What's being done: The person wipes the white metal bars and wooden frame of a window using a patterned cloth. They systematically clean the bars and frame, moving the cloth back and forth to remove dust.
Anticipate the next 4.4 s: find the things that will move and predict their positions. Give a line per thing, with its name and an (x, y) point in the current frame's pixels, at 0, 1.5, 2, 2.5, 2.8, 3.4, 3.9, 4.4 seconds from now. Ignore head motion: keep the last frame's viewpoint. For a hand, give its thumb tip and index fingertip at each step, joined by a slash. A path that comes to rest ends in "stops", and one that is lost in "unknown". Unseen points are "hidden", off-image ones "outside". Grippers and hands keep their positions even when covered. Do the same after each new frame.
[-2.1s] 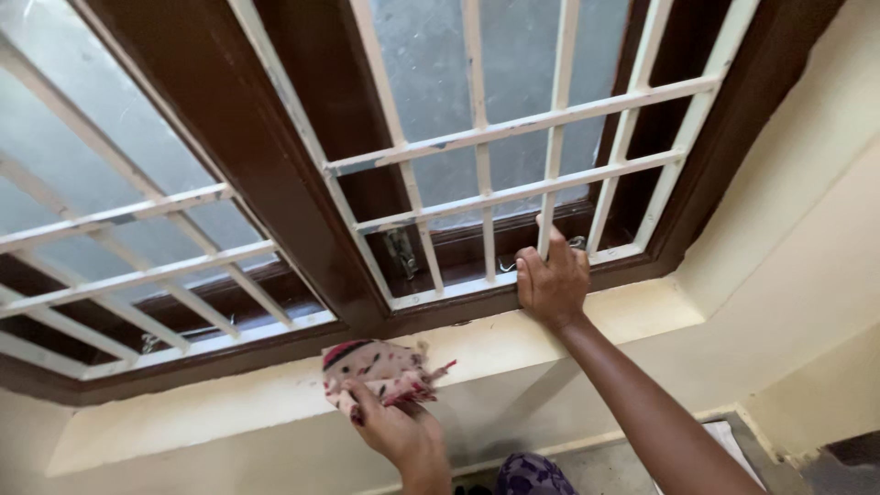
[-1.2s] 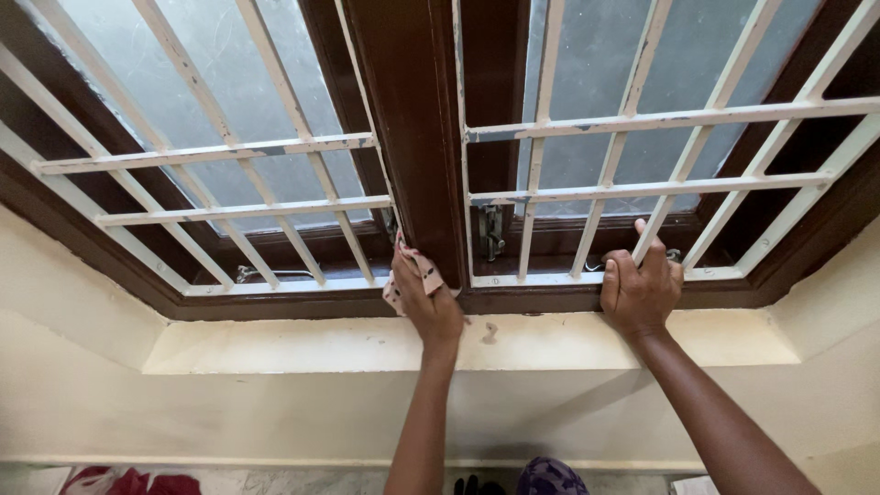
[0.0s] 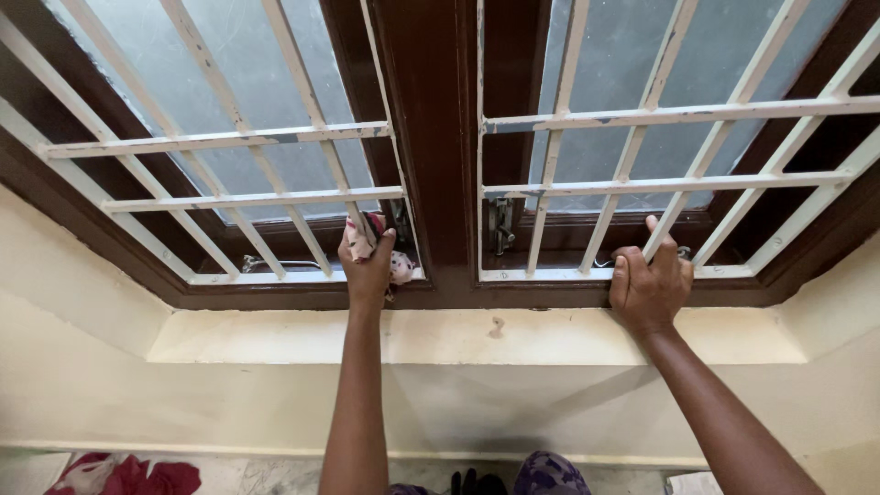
pink patterned cloth: (371, 247) (368, 242) (372, 239) (374, 253) (377, 252) (373, 214) (372, 238) (379, 244)
left hand: (391, 227)/(381, 223) (392, 209)/(385, 211) (392, 215)/(386, 216) (396, 229)/(387, 236) (388, 229)/(383, 238) (358, 209)/(365, 203) (372, 218)/(367, 212) (379, 224)/(378, 220)

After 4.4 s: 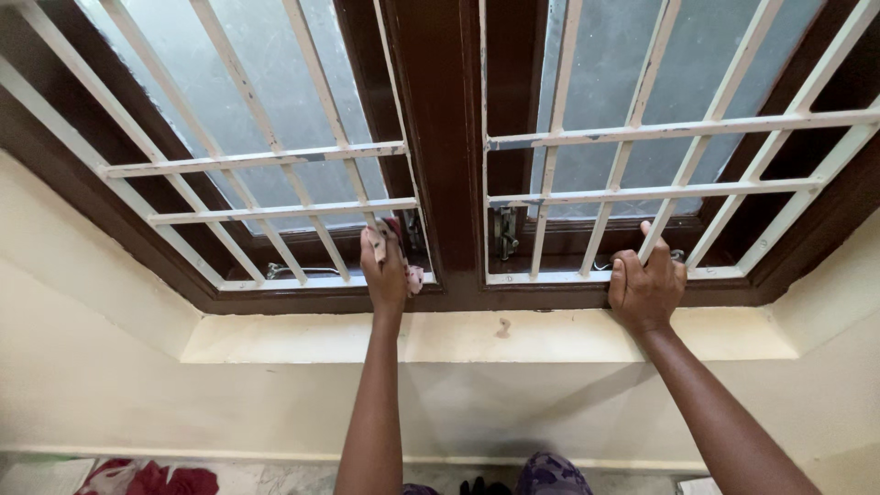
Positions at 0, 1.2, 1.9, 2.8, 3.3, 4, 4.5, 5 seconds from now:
pink patterned cloth: (390, 252) (391, 254) (397, 252) (329, 305) (394, 307) (443, 309) (375, 309) (559, 298)
left hand: (390, 233)/(389, 230) (396, 250)/(372, 239) (394, 252)/(379, 237) (387, 291)/(336, 286) (422, 288)/(380, 287) (481, 297)/(425, 282) (389, 276)/(347, 294) (524, 309)/(524, 289)
right hand: (617, 262)/(617, 261) (620, 259)/(620, 257) (625, 258)/(625, 256) (620, 260)/(619, 261) (617, 260)/(616, 264) (616, 260)/(615, 260) (618, 258)/(617, 256) (573, 316)/(575, 307)

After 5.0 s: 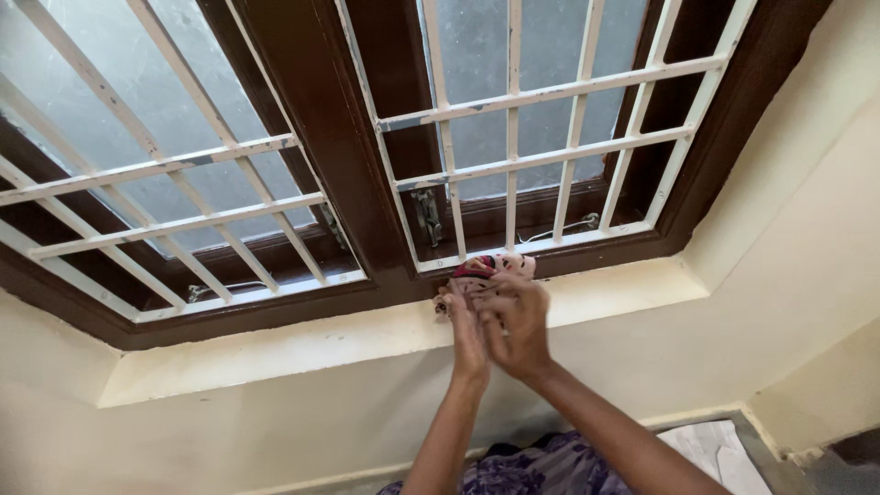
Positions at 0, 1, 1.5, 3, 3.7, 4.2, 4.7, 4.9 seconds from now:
pink patterned cloth: (481, 281) (474, 299) (552, 254) (562, 210) (501, 223) (502, 212) (446, 201) (449, 215)
left hand: (449, 297)/(452, 277) (422, 296)/(351, 252) stops
right hand: (493, 296)/(494, 287) (491, 294)/(502, 273) (587, 236)/(587, 229) (581, 208)/(575, 197) (500, 219)/(503, 201) (518, 203)/(512, 186) (453, 208)/(455, 177) (455, 211)/(453, 187)

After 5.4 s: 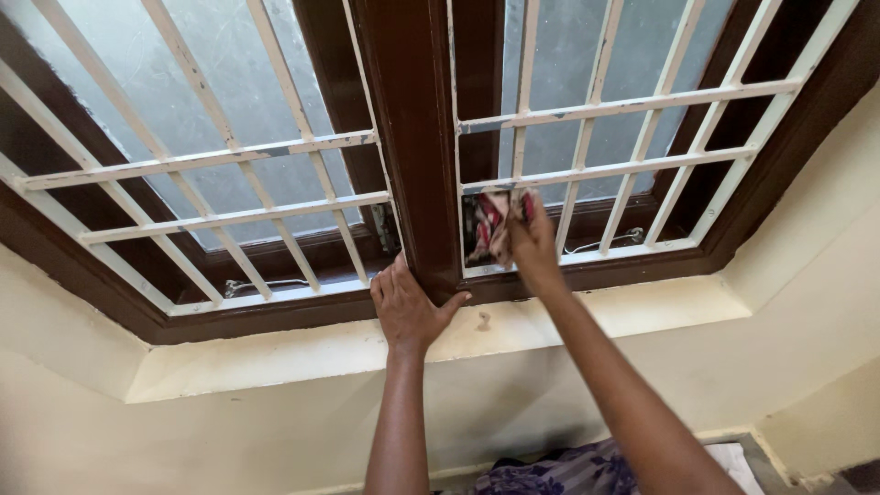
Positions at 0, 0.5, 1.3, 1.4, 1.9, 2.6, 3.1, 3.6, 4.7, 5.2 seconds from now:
pink patterned cloth: (498, 224) (597, 249) (645, 231) (647, 229) (777, 194) (611, 166) (811, 181) hidden (772, 179) (761, 178)
right hand: (512, 216)/(511, 195) (628, 254)/(632, 242) (650, 235)/(662, 194) (660, 233)/(671, 195) (789, 195)/(814, 185) (579, 197)/(593, 185) (823, 165)/(828, 153) outside/(874, 29) (719, 193)/(790, 155) (705, 207)/(770, 173)

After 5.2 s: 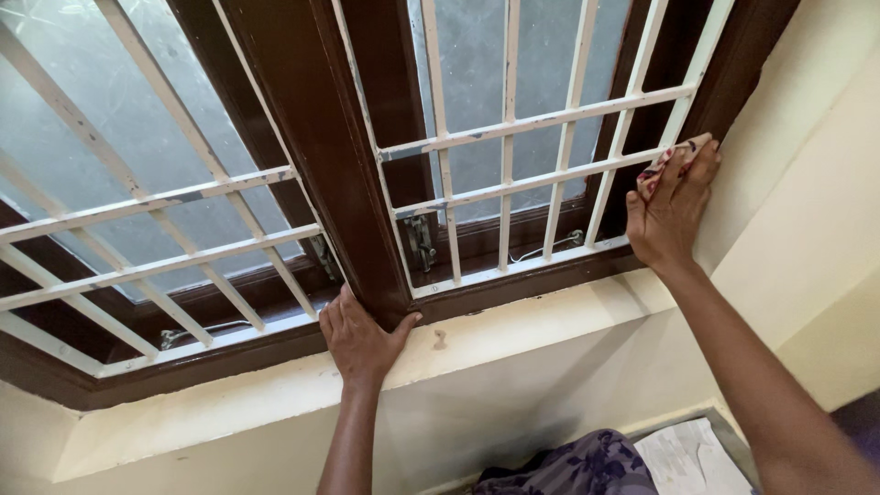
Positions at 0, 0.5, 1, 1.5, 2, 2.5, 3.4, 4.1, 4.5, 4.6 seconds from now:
pink patterned cloth: (674, 165) (513, 283) (487, 291) (409, 323) (344, 339) (229, 377) (159, 396) (106, 417) (248, 368) (311, 346)
left hand: (417, 317)/(345, 284) (419, 319)/(346, 289) (513, 325)/(510, 283) (436, 344)/(386, 313) (382, 337)/(313, 334) (232, 336)/(190, 377) (186, 347)/(130, 389) (137, 370)/(81, 404) (289, 325)/(225, 349) (347, 320)/(286, 330)
right hand: (631, 197)/(680, 159) (461, 297)/(510, 261) (555, 289)/(543, 265) (508, 274)/(516, 248) (506, 276)/(515, 252) (503, 279)/(509, 254) (509, 278)/(509, 255) (502, 284)/(512, 255) stops

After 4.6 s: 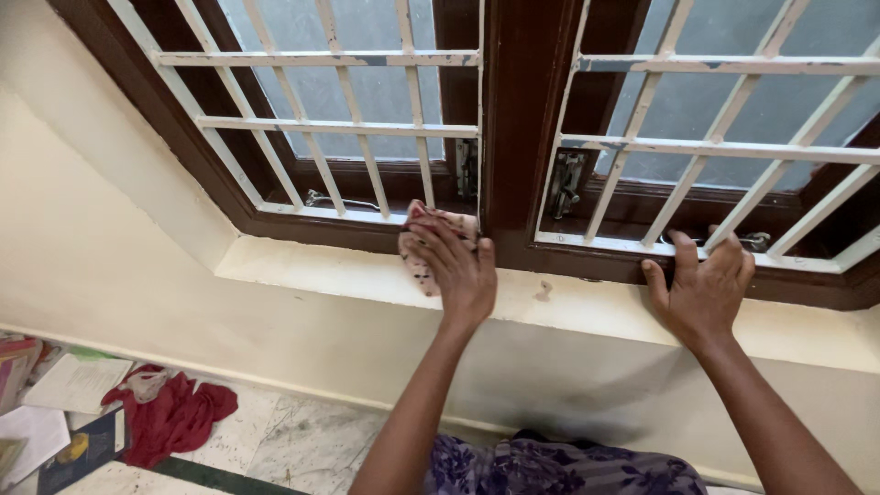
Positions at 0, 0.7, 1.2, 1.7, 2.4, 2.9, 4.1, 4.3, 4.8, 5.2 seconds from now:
pink patterned cloth: (433, 245) (419, 224) (432, 193) (433, 189) (435, 200) (315, 228) (390, 193) (382, 179) (386, 182) (392, 196)
left hand: (474, 234)/(416, 221) (479, 200)/(417, 175) (455, 194)/(439, 166) (460, 177)/(442, 159) (449, 211)/(416, 176) (294, 239)/(306, 214) (408, 187)/(383, 163) (389, 153)/(372, 134) (389, 135)/(376, 140) (382, 190)/(371, 168)

